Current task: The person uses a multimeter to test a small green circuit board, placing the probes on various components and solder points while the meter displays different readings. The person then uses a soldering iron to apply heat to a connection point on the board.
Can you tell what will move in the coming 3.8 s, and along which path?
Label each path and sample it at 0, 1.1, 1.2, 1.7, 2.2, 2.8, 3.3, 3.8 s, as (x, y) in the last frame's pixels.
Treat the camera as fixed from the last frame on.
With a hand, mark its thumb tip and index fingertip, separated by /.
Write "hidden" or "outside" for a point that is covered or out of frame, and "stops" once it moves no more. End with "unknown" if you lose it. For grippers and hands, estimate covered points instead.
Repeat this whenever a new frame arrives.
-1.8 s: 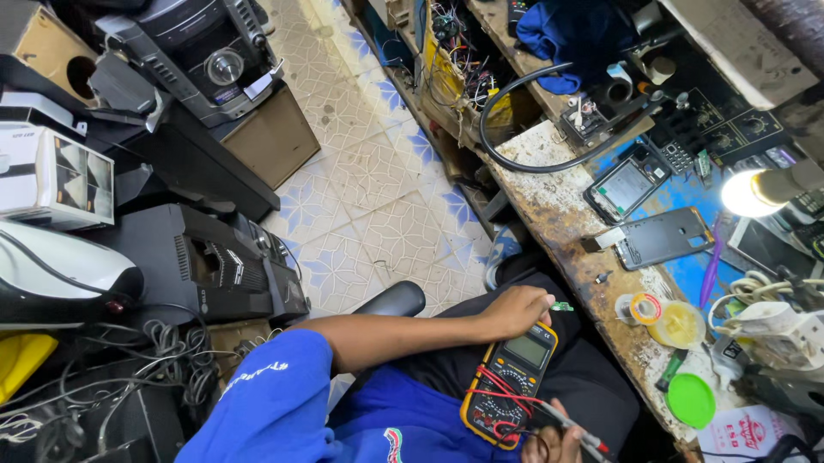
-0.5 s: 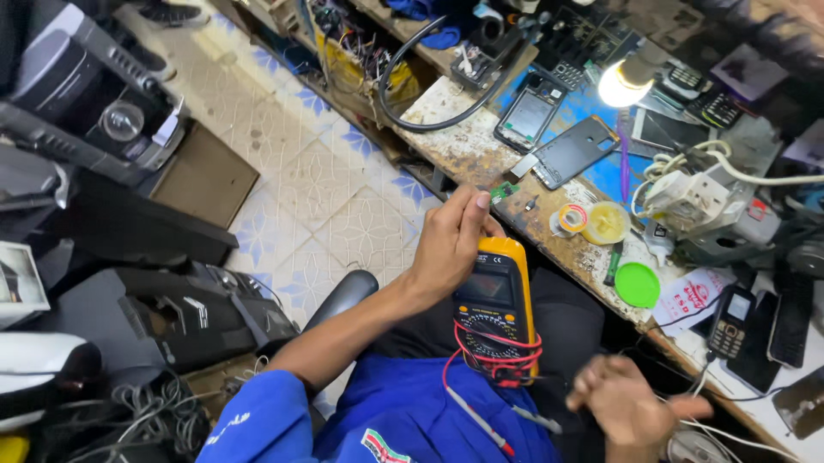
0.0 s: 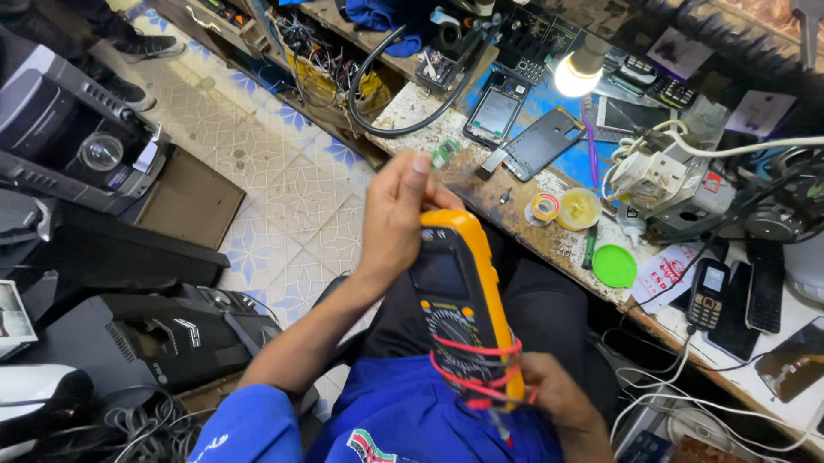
yellow and black multimeter: (466, 309) (412, 225) (417, 224) (449, 238) (393, 195) (410, 206) (444, 286) (419, 230)
small green circuit board: (444, 153) (343, 135) (349, 134) (398, 149) (288, 133) (293, 131) (363, 150) (319, 130)
red-tipped test probe: hidden (740, 415) (719, 439) (678, 349) (702, 320) hidden hidden hidden
black-tipped test probe: hidden (747, 429) (729, 458) (676, 368) (709, 334) hidden hidden hidden
left hand: (422, 160)/(432, 186) (327, 147)/(344, 169) (336, 149)/(351, 173) (383, 161)/(390, 185) (278, 152)/(307, 165) (283, 155)/(313, 172) (358, 161)/(378, 187) (307, 144)/(336, 162)
right hand: (512, 394)/(499, 356) (695, 408)/(705, 403) (674, 435)/(669, 416) (648, 381)/(627, 343) (690, 333)/(687, 317) (513, 404)/(528, 344) (541, 314)/(496, 296) (467, 423)/(474, 419)

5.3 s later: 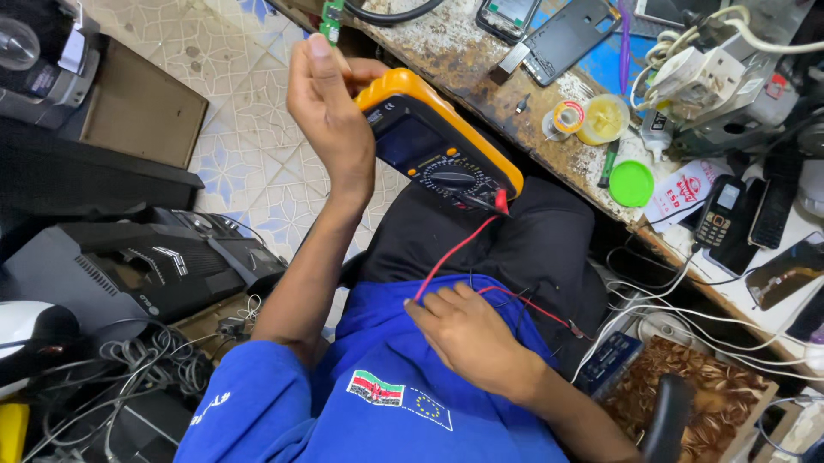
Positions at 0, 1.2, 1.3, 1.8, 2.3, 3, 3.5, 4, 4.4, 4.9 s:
yellow and black multimeter: (438, 144) (426, 145) (416, 141) (438, 208) (463, 213) (461, 218) (475, 214) stops
small green circuit board: (332, 18) (321, 27) (307, 24) (397, 98) (442, 123) (457, 126) (488, 126) (530, 132) (512, 125) (510, 125)
left hand: (313, 46)/(345, 76) (306, 51)/(337, 79) (292, 49)/(323, 79) (382, 100)/(394, 125) (433, 123)/(434, 146) (447, 129)/(453, 149) (478, 123)/(475, 147) (522, 127)/(514, 150) (504, 122)/(497, 145) (502, 123)/(495, 145)
right hand: (424, 334)/(419, 311) (427, 284)/(424, 272) (456, 281)/(453, 273) (464, 251)/(477, 210) (481, 247)/(476, 230) (480, 257)/(496, 220) (511, 258)/(525, 226) (708, 238)/(724, 239) (701, 219)/(743, 218) (700, 219)/(730, 228)

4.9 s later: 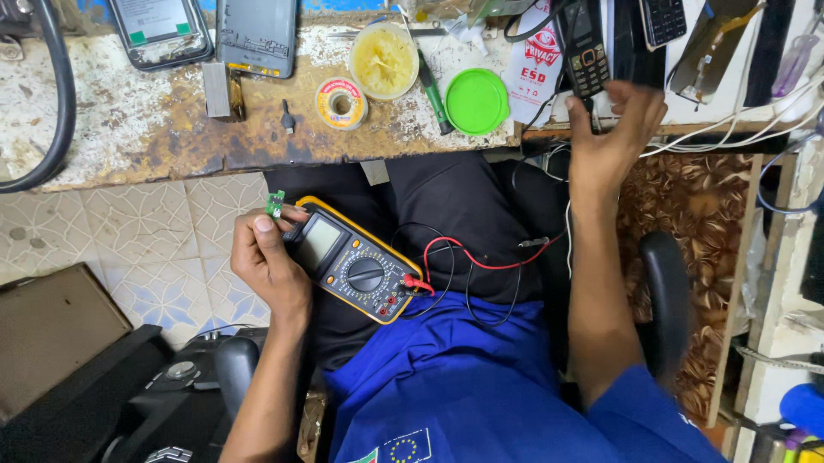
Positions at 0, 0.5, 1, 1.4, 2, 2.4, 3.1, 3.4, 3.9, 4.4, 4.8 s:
small green circuit board: (276, 203) (294, 218) (299, 224) (319, 235) (343, 235) (365, 237) (403, 227) (405, 207) stops
black charging cable with plug: (590, 107) (596, 116) (484, 186) (384, 247) (381, 285) (387, 315) (437, 250) (417, 223) stops
left hand: (259, 221)/(283, 232) (270, 233)/(298, 252) (274, 237)/(308, 248) (299, 245)/(317, 247) (322, 243)/(338, 240) (346, 243)/(360, 242) (387, 234)/(397, 226) (386, 218)/(391, 204) (383, 217)/(390, 196) (382, 219)/(391, 205) (383, 216)/(391, 206)
right hand: (572, 96)/(608, 91) (588, 105)/(592, 106) (625, 137)/(621, 126) (376, 259)/(377, 249) (374, 294)/(370, 283) (386, 322)/(378, 312) (444, 257)/(431, 237) (422, 230)/(417, 212) (415, 229)/(412, 212) stops

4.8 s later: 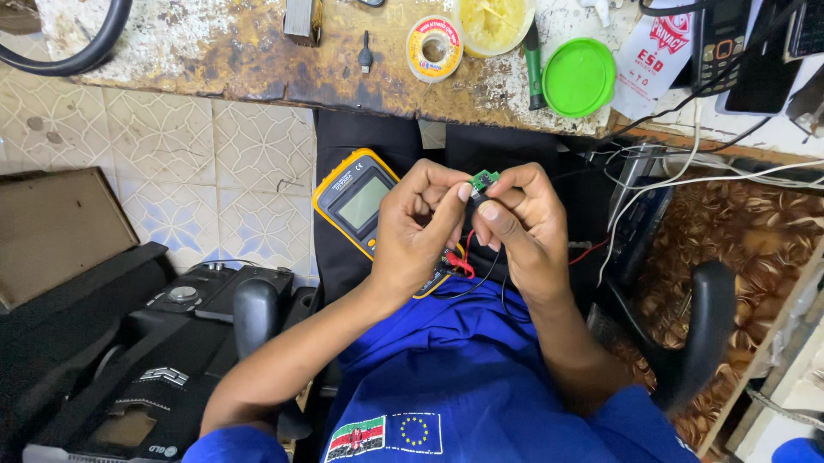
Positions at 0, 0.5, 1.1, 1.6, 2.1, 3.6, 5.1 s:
small green circuit board: (484, 180) (469, 164) (455, 109) (449, 98) (456, 94) (451, 87) (451, 95)
black charging cable with plug: (478, 201) (477, 178) (465, 123) (456, 115) (454, 114) (446, 112) (454, 115)
small grey metal block: (301, 19) (301, 19) (301, 19) (301, 19) (301, 19) (420, 78) (426, 79)
left hand: (465, 188)/(474, 178) (438, 167)/(463, 154) (441, 162)/(448, 123) (436, 157)/(445, 107) (407, 135)/(417, 96) (434, 96)/(442, 46) (511, 308)/(520, 282)
right hand: (488, 206)/(494, 190) (478, 184)/(482, 162) (458, 128)/(456, 128) (453, 121)/(451, 117) (452, 115)/(452, 111) (443, 118)/(445, 111) (545, 345)/(545, 321)

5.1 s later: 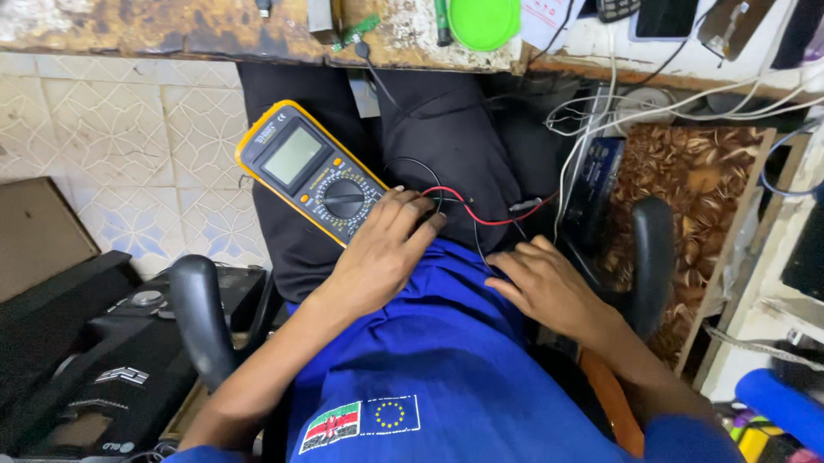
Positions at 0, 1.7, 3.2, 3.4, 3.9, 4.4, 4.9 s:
red-tipped test probe: hidden (507, 293) hidden (674, 240) (605, 229) (452, 236) (402, 224)
black-tipped test probe: (524, 206) (518, 254) (330, 307) (322, 280) (299, 254) (308, 328) (298, 258)
left hand: (436, 241)/(445, 217) (523, 284)/(527, 279) (373, 346)/(372, 264) (351, 284)/(337, 249) (325, 253)/(306, 205) (373, 363)/(327, 348) (325, 228)/(310, 240)
right hand: (485, 286)/(484, 262) (515, 331)/(537, 350) (804, 307)/(743, 243) (724, 259)/(643, 191) (611, 213)/(548, 167) (414, 218)/(401, 188) (375, 193)/(362, 179)

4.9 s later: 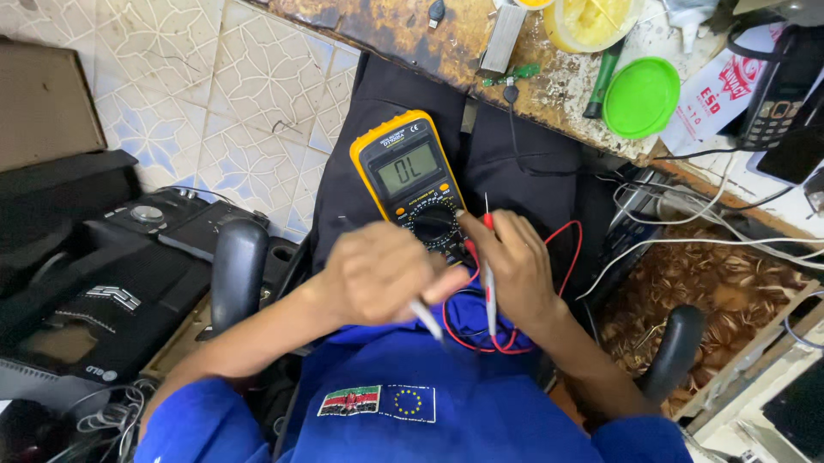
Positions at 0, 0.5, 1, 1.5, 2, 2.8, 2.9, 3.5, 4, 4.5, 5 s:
yellow and black multimeter: (417, 193) (394, 195) stops
red-tipped test probe: (489, 277) (472, 256) (464, 261) (465, 257) (465, 251) (481, 272) (473, 297) (561, 215) (570, 159) (582, 146) (582, 137)
black-tipped test probe: (415, 306) (378, 257) (402, 240) (393, 252) (393, 249) (363, 349) (379, 353) (439, 179) (487, 194) (515, 153) (513, 127)
left hand: (457, 290)/(422, 285) (401, 250)/(387, 242) (419, 227)/(392, 246) (411, 247)/(399, 233) (405, 241)/(404, 221) (412, 332)/(380, 329) (423, 350)/(395, 339) (491, 165)/(500, 142) (504, 162)/(516, 143) (524, 141)/(534, 96) (523, 119)/(537, 65)
right hand: (472, 238)/(462, 216) (438, 210)/(434, 177) (434, 223)/(433, 182) (434, 217)/(432, 177) (438, 217)/(432, 178) (454, 230)/(453, 204) (437, 248)/(434, 227) (535, 167)/(526, 127) (548, 105)/(568, 102) (561, 109)/(580, 101) (556, 107)/(579, 92)

